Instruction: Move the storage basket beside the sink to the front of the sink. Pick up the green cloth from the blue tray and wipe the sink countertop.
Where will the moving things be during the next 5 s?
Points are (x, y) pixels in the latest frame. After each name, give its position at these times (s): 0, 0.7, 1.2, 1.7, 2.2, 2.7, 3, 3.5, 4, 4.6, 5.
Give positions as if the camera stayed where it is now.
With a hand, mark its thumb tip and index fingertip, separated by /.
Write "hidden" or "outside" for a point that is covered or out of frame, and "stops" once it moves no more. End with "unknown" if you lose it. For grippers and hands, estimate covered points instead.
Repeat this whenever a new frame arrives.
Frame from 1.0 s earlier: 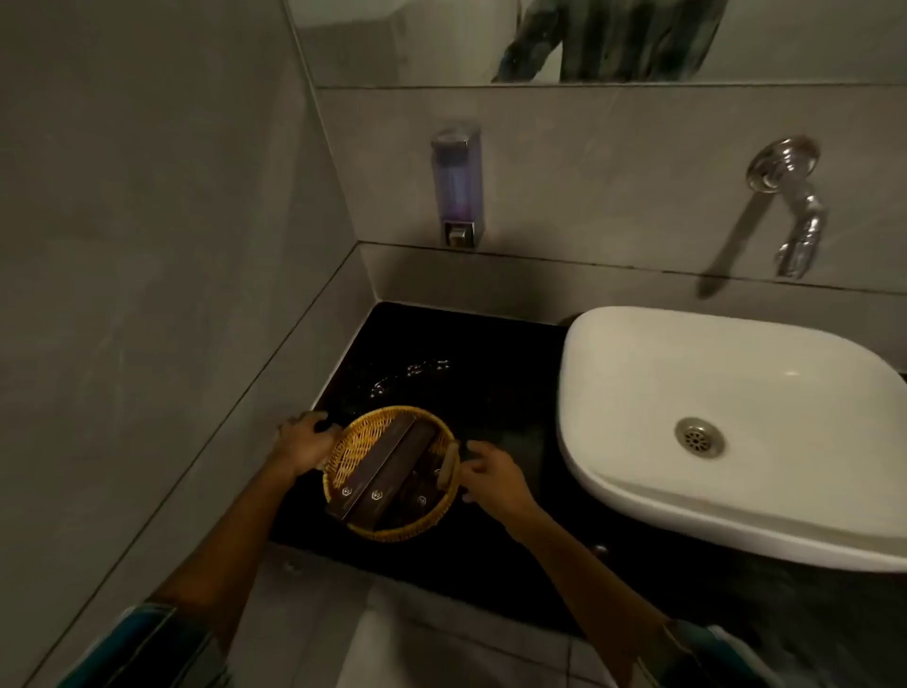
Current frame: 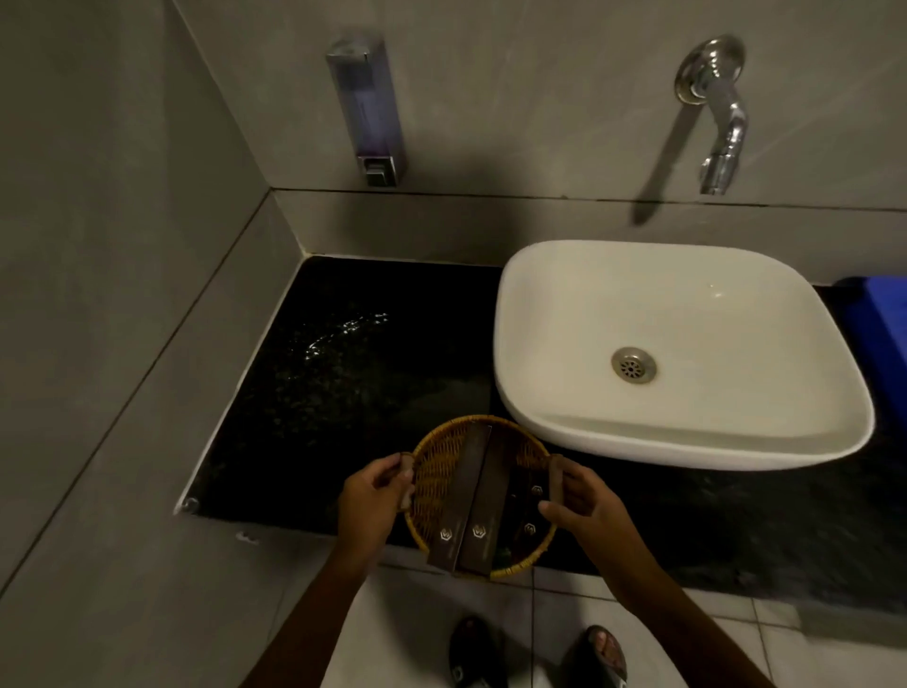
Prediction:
round wicker basket: (480, 496) (470, 481) stops
folded green cloth: hidden outside outside outside (581, 380) (277, 436) (275, 426) (279, 352) (309, 388) (348, 295) (319, 360)
left hand: (407, 475)/(399, 458) (822, 453)/(822, 388) outside outside (555, 362)/(543, 354) (265, 437)/(248, 408) (325, 430)/(282, 403) (305, 360)/(285, 335) (338, 409)/(326, 374) (369, 305)/(363, 283) (338, 380)/(339, 352)
right hand: (540, 510)/(551, 463) outside outside outside (577, 392)/(596, 364) (317, 410)/(337, 390) (402, 349)/(432, 325) (405, 350)/(433, 324) (403, 348)/(433, 323) (407, 346)/(434, 325) (421, 347)/(433, 322)

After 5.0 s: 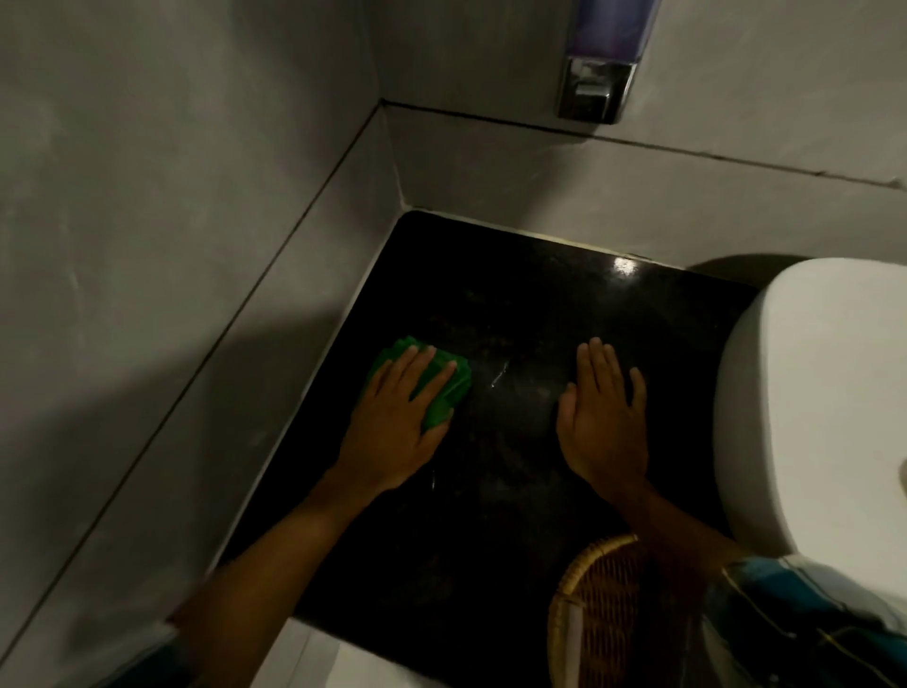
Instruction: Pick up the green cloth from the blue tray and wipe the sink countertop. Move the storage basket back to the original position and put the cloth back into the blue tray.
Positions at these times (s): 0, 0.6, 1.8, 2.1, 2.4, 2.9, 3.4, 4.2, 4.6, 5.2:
round wicker basket: (635, 624) (635, 624) (635, 624) (635, 624) (635, 624) (624, 659) (476, 460) (487, 505) (487, 505) hidden
folded green cloth: (422, 380) (457, 402) (512, 314) (518, 331) (518, 331) (518, 331) (518, 331) (546, 316) outside outside
left hand: (444, 413)/(446, 367) (492, 431)/(491, 385) (555, 332)/(540, 294) (538, 476)/(528, 436) (546, 664)/(540, 614) (512, 620)/(497, 564) (398, 386)/(385, 372) (543, 305)/(524, 316) outside outside
right hand: (572, 385)/(589, 346) (572, 389)/(588, 352) (591, 392)/(602, 354) (623, 414)/(623, 360) outside outside (591, 456)/(599, 457) (548, 344)/(552, 339) outside outside

